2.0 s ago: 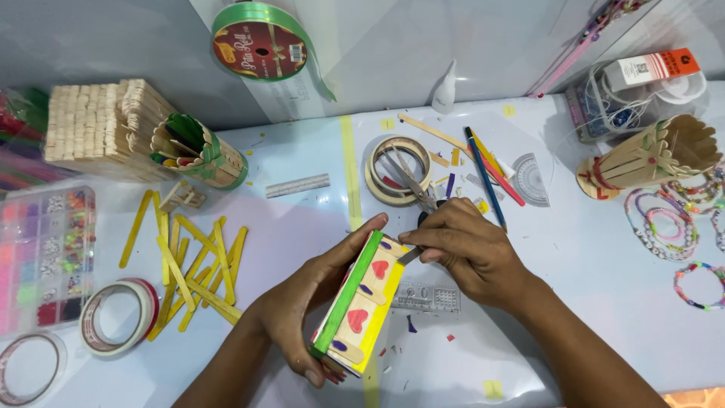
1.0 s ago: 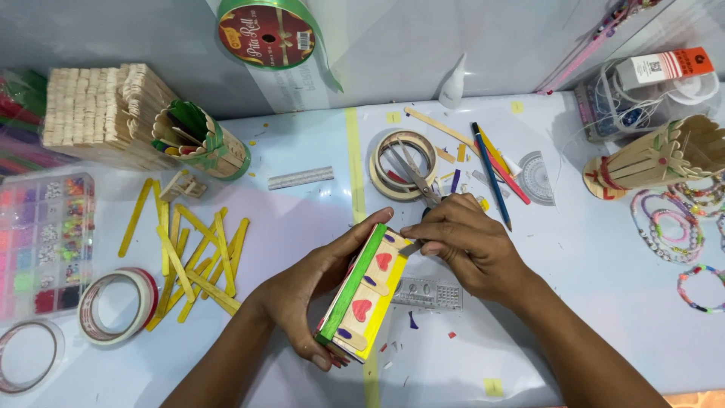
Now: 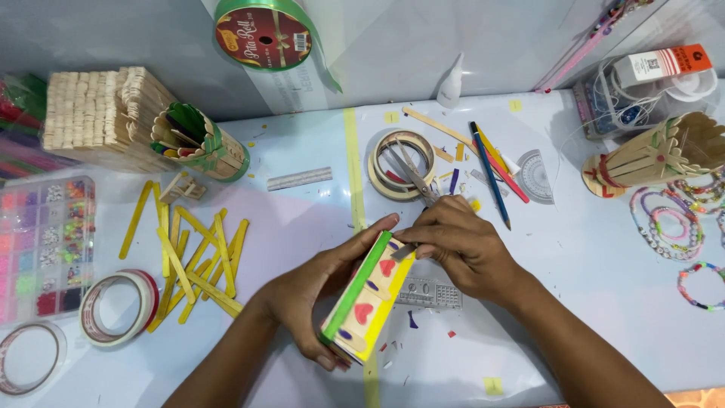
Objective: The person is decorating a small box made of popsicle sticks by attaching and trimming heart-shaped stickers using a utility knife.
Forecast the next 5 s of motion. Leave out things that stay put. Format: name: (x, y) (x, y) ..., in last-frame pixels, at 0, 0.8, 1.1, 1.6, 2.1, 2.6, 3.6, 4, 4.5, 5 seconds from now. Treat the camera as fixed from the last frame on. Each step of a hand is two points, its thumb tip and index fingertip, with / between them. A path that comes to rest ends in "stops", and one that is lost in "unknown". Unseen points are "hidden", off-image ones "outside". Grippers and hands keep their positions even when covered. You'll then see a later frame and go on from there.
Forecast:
popsicle stick box with red hearts: (365, 298) (367, 282) (369, 283) (362, 295) (361, 302) stops
yellow utility knife: (431, 243) (444, 225) (444, 231) (440, 240) (443, 244) (441, 248) (436, 245) (434, 245) (442, 239) (441, 240)
left hand: (335, 374)/(391, 218) (341, 358)/(382, 204) (338, 358)/(384, 206) (326, 367)/(386, 209) (314, 371)/(389, 213) stops
right hand: (419, 253)/(400, 232) (430, 235)/(416, 221) (428, 241)/(412, 225) (428, 250)/(410, 233) (430, 253)/(411, 239) (429, 255)/(409, 242) (422, 252)/(406, 237) (422, 252)/(404, 238) (434, 253)/(414, 230) (430, 250)/(420, 234)

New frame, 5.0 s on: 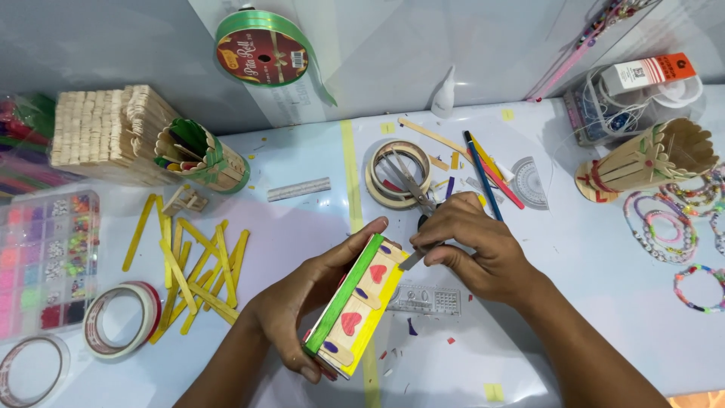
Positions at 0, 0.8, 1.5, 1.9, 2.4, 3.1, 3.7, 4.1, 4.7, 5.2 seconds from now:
popsicle stick box with red hearts: (352, 306) (376, 282) (378, 283) (354, 302) (358, 318) stops
yellow utility knife: (435, 247) (441, 234) (439, 234) (445, 243) (437, 253) (432, 258) stops
left hand: (314, 376)/(382, 222) (395, 344)/(353, 212) (397, 334)/(359, 218) (324, 383)/(352, 196) (316, 394)/(365, 213) (316, 396)/(371, 215) (320, 393)/(368, 212) (321, 392)/(368, 211) (320, 395)/(370, 216) (319, 395)/(371, 216)
right hand: (425, 256)/(415, 241) (432, 231)/(425, 219) (426, 232)/(420, 222) (437, 251)/(425, 237) (427, 264)/(414, 250) (421, 272)/(408, 258) (418, 266)/(405, 254) (418, 271)/(406, 257) stops

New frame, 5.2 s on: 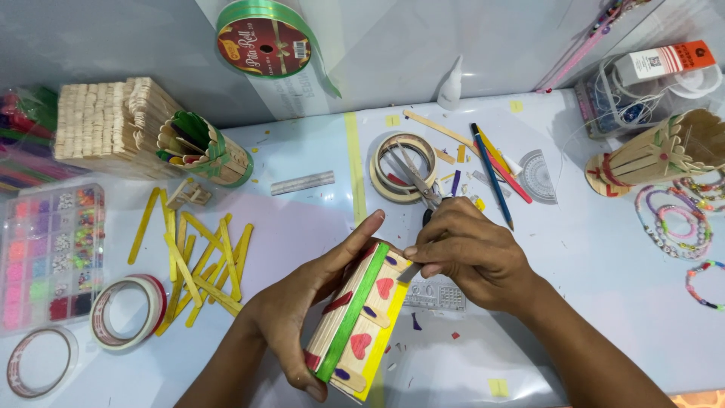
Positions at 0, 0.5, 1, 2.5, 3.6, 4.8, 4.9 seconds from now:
popsicle stick box with red hearts: (357, 318) (357, 299) (347, 268) (346, 236) (351, 227) (352, 220) (353, 219)
yellow utility knife: (434, 257) (432, 246) (428, 232) (424, 233) (418, 242) stops
left hand: (320, 394)/(374, 212) (328, 368)/(378, 214) (315, 296)/(333, 192) (381, 252)/(346, 189) (400, 246)/(369, 181) stops
right hand: (422, 269)/(410, 254) (420, 252)/(410, 240) (412, 240)/(406, 220) (419, 235)/(400, 218) (413, 242)/(406, 232) stops

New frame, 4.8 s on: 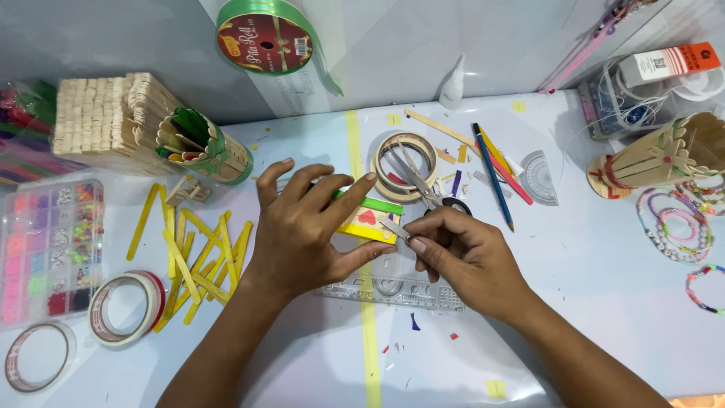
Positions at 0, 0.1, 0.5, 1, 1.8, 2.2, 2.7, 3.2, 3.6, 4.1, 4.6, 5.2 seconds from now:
popsicle stick box with red hearts: (353, 221) (354, 220) (353, 220) (350, 218) (348, 217) (346, 217) (344, 207) (344, 197) stops
left hand: (398, 247)/(369, 182) (398, 246)/(369, 181) (397, 245)/(368, 183) (393, 242)/(367, 182) (389, 245)/(366, 185) (388, 245)/(364, 186) (387, 234)/(335, 155) (387, 222)/(337, 152) (388, 226)/(345, 152) (385, 227)/(351, 154) stops
right hand: (414, 245)/(408, 234) (415, 244)/(407, 233) (412, 241)/(405, 232) (414, 253)/(399, 229) (417, 260)/(396, 230) (420, 261)/(395, 226) (431, 258)/(406, 222) (423, 251)/(404, 214) (423, 260)/(404, 215) (424, 259)/(408, 218) stops

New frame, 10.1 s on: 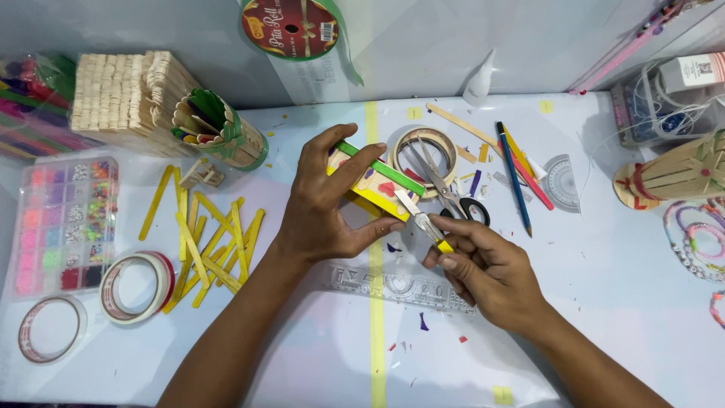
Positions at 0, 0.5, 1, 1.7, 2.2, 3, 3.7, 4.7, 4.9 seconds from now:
yellow utility knife: (438, 240) (436, 241) (437, 243) (437, 247) (436, 247) (443, 237) (435, 234) (457, 220) (461, 223)
left hand: (403, 226)/(379, 149) (403, 225)/(379, 149) (403, 226)/(378, 149) (401, 225)/(378, 148) (401, 225)/(378, 148) (406, 229)/(379, 145) (393, 207)/(390, 183) (412, 236)/(404, 179) (411, 228)/(403, 177)
right hand: (445, 258)/(434, 216) (443, 260)/(431, 219) (442, 261)/(431, 220) (443, 265)/(430, 225) (443, 265)/(430, 226) (450, 256)/(440, 218) (439, 253)/(433, 213) (465, 239)/(456, 199) (466, 237)/(458, 203)

